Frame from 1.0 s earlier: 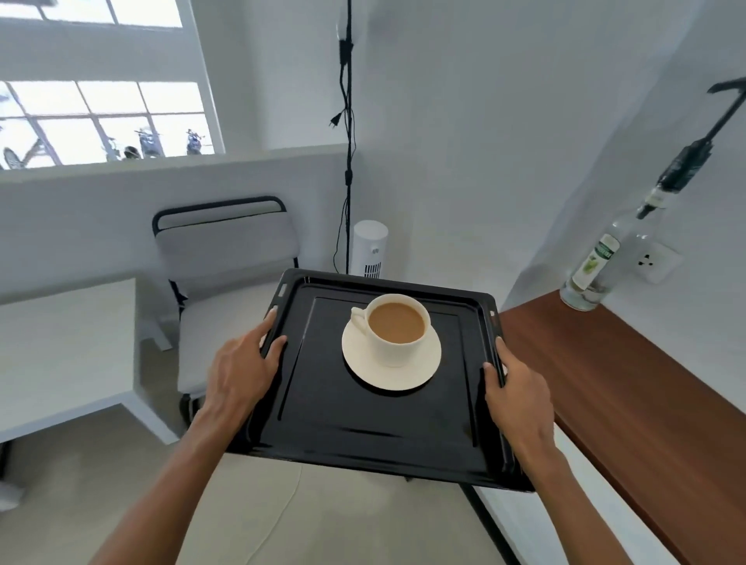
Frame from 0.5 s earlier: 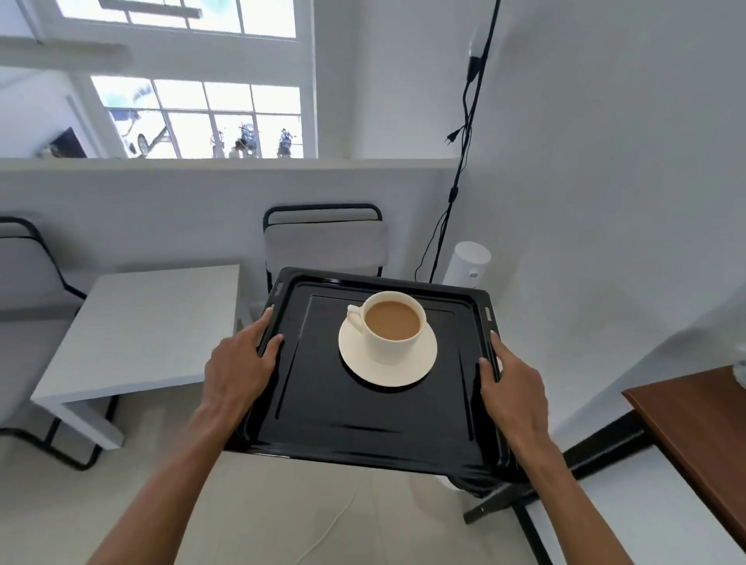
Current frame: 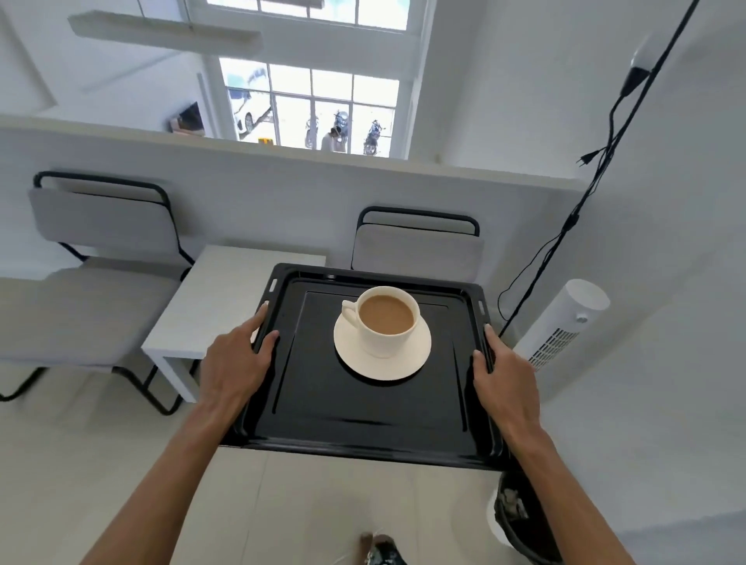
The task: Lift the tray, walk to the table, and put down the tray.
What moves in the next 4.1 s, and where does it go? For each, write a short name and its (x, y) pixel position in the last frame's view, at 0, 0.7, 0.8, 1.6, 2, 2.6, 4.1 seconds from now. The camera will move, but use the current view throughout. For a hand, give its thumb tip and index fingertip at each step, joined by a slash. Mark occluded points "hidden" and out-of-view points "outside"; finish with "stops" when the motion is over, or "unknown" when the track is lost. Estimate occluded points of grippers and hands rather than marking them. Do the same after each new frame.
black tray with cup and saucer: (373, 361) (279, 277) (271, 268) (231, 225) (229, 226) (232, 250) (248, 291)
left hand: (275, 328)/(264, 302) (192, 265)/(181, 246) (187, 255)/(177, 237) (169, 208)/(164, 195) (173, 213)/(169, 202) (185, 238)/(182, 226) (210, 282)/(208, 274)
right hand: (479, 349)/(492, 322) (358, 260)/(367, 240) (349, 251)/(358, 232) (296, 219)/(308, 206) (286, 221)/(296, 210) (282, 248)/(291, 237) (291, 289)/(298, 280)

